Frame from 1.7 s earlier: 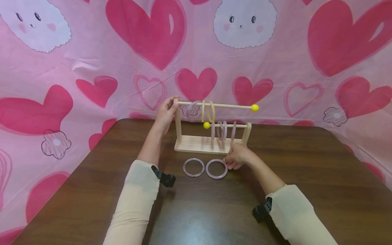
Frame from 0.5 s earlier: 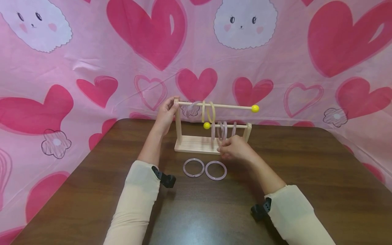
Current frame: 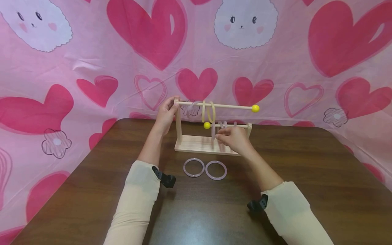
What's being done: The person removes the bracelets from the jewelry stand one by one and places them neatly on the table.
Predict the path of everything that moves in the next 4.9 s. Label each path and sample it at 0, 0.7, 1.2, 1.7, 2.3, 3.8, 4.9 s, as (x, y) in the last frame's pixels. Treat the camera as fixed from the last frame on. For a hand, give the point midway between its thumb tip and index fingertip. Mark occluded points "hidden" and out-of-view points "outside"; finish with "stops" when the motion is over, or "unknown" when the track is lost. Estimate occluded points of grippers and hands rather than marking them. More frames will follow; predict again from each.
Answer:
yellow bangle: (211, 112) (211, 112) (211, 112) (211, 111) (214, 109) (223, 107) (228, 108)
right hand: (217, 135) (213, 114) (214, 114) (214, 114) (216, 112) (225, 112) (230, 113)

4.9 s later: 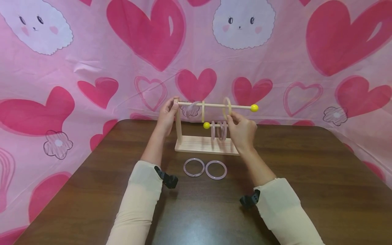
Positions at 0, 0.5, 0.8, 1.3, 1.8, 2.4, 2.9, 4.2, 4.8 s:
yellow bangle: (227, 108) (232, 109) (234, 108) (235, 108) (236, 107) (239, 108) (245, 108) (249, 109) (252, 110)
right hand: (229, 113) (233, 114) (235, 114) (237, 113) (237, 113) (240, 114) (246, 113) (255, 112) (257, 115)

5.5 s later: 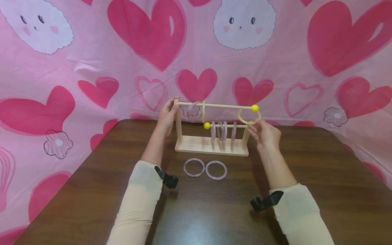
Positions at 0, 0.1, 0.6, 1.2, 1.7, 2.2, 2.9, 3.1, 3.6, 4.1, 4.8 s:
yellow bangle: (250, 116) (249, 116) (244, 122) (236, 129) (232, 138) (234, 152) (239, 162) (239, 164) (239, 168) stops
right hand: (257, 120) (256, 121) (252, 123) (247, 129) (242, 138) (242, 149) (245, 159) (246, 161) (245, 163) (247, 165) (250, 169)

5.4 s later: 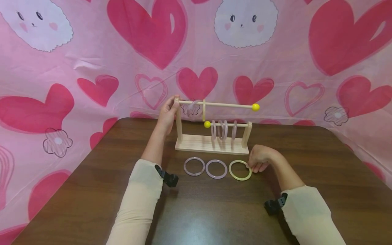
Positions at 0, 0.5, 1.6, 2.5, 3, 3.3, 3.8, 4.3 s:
right hand: (250, 169) (249, 169) (245, 159) (232, 140) (223, 133) (219, 130) (214, 126) (209, 119)

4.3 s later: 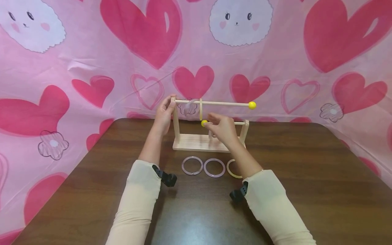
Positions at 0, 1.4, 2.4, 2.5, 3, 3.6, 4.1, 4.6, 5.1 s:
yellow bangle: (201, 109) (202, 109) (206, 108) (207, 107) (210, 107) (213, 107) (216, 107) (218, 107) (221, 107)
right hand: (206, 118) (201, 114) (205, 114) (206, 113) (209, 114) (212, 114) (217, 113) (219, 114) (222, 114)

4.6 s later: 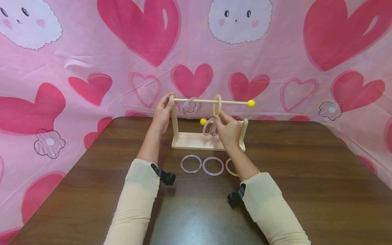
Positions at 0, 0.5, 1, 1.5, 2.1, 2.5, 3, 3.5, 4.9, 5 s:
yellow bangle: (217, 105) (220, 105) (222, 105) (223, 105) (226, 105) (227, 105) (232, 106) (238, 107) (245, 105) (245, 105)
right hand: (218, 112) (221, 113) (223, 113) (225, 112) (228, 112) (231, 112) (236, 113) (241, 113) (248, 112) (249, 112)

